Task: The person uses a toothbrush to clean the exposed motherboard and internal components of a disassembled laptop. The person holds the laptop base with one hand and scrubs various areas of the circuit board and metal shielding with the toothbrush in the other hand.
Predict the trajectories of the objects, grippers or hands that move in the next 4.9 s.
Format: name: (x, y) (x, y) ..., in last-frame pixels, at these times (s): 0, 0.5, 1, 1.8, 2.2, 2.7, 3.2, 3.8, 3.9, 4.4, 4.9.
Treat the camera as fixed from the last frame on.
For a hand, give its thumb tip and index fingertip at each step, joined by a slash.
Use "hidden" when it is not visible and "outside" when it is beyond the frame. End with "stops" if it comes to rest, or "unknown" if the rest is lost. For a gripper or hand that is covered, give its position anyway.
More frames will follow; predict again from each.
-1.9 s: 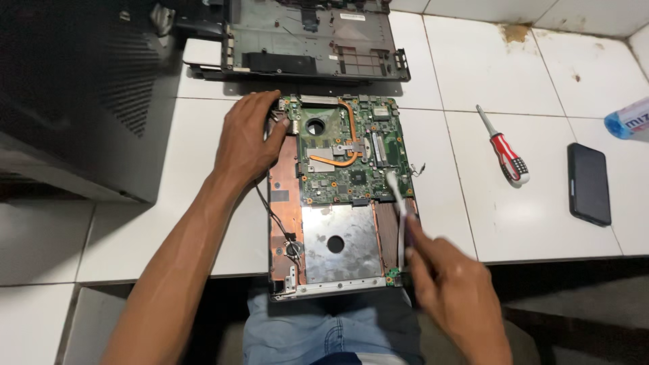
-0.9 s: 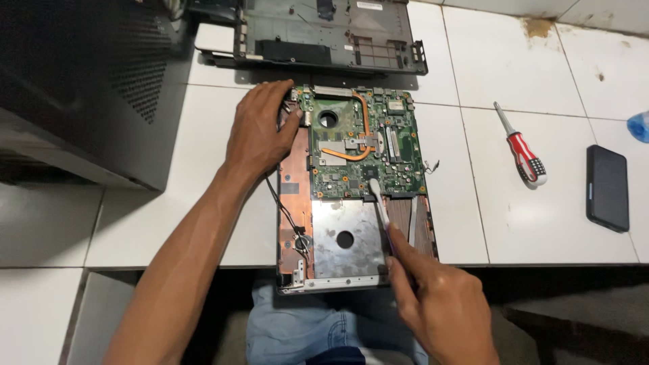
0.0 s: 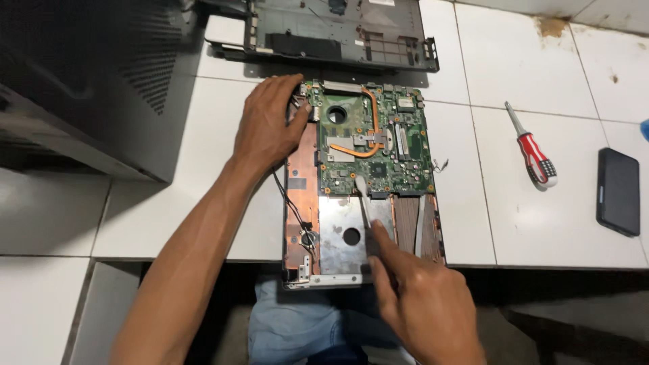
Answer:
white and purple toothbrush: (369, 221) (362, 212) (351, 205) (336, 216) (341, 204) (389, 197) (383, 195) (357, 219) (363, 208) (364, 205) (361, 203)
left hand: (305, 106)/(300, 77) (305, 105)/(301, 76) (305, 105)/(302, 75) (305, 106)/(301, 76) (307, 106)/(301, 74) (344, 180)/(339, 180) (337, 188)/(334, 184) (302, 120)/(302, 90) stops
right hand: (375, 267)/(371, 224) (364, 258)/(362, 214) (354, 251)/(354, 209) (339, 262)/(338, 219) (344, 251)/(342, 208) (386, 234)/(394, 198) (380, 233)/(388, 196) (364, 263)/(363, 222) (375, 247)/(371, 211) (370, 244)/(370, 211) (369, 244)/(364, 207)

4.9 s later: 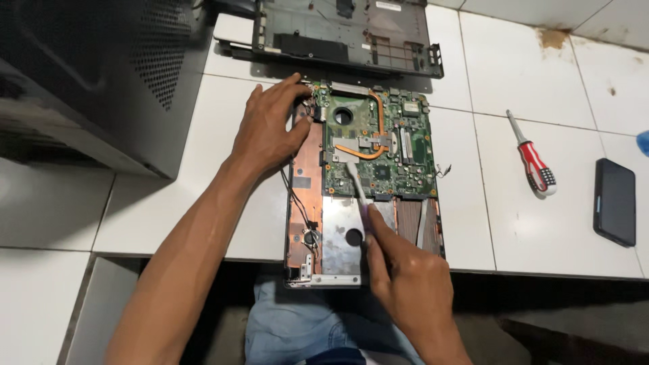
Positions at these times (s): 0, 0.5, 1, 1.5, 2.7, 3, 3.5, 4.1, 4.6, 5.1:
white and purple toothbrush: (365, 203) (373, 227) (412, 210) (424, 217) (429, 220) (429, 215) (434, 220) (458, 202) (453, 183) (444, 120)
right hand: (372, 243)/(368, 207) (387, 267)/(384, 232) (420, 254)/(423, 220) (431, 255)/(435, 222) (430, 259)/(434, 224) (428, 257)/(433, 221) (438, 265)/(439, 227) (492, 223)/(465, 198) (483, 207)/(465, 180) (463, 117)/(449, 110)

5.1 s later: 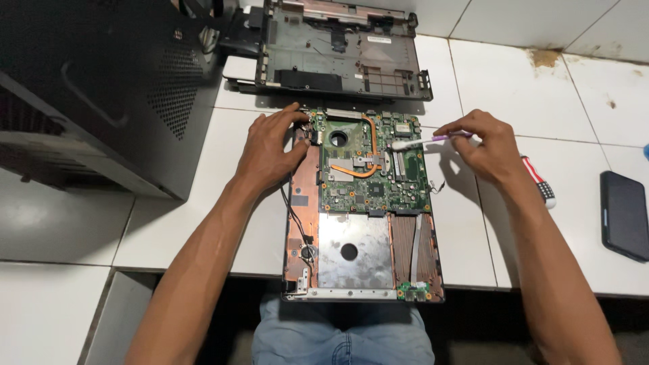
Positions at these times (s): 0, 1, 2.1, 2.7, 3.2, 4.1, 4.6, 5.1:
white and purple toothbrush: (434, 139) (437, 127) (431, 126) (429, 132) (435, 135) (438, 142) stops
right hand: (452, 135)/(438, 129) (444, 128)/(449, 127) (436, 128)/(443, 123) (443, 121)/(450, 134) (458, 117)/(464, 137) (457, 123)/(465, 143) (456, 123)/(464, 142) (453, 126)/(461, 146)

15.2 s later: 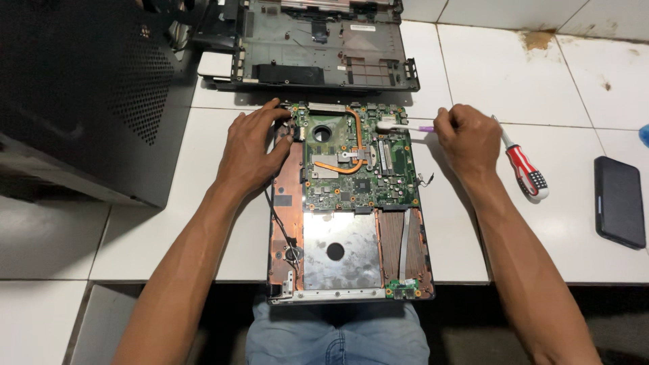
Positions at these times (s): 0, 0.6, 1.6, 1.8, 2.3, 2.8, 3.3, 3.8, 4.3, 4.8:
white and purple toothbrush: (422, 129) (414, 134) (414, 140) (397, 195) (350, 196) (324, 210) (314, 195) (315, 214) (341, 246) (355, 244)
right hand: (447, 109)/(452, 134) (432, 116)/(442, 137) (427, 124)/(443, 134) (429, 211)/(407, 184) (363, 225)/(354, 195) (337, 251)/(327, 210) (315, 220)/(316, 192) (325, 255)/(320, 215) (349, 283)/(344, 248) (365, 274)/(361, 241)

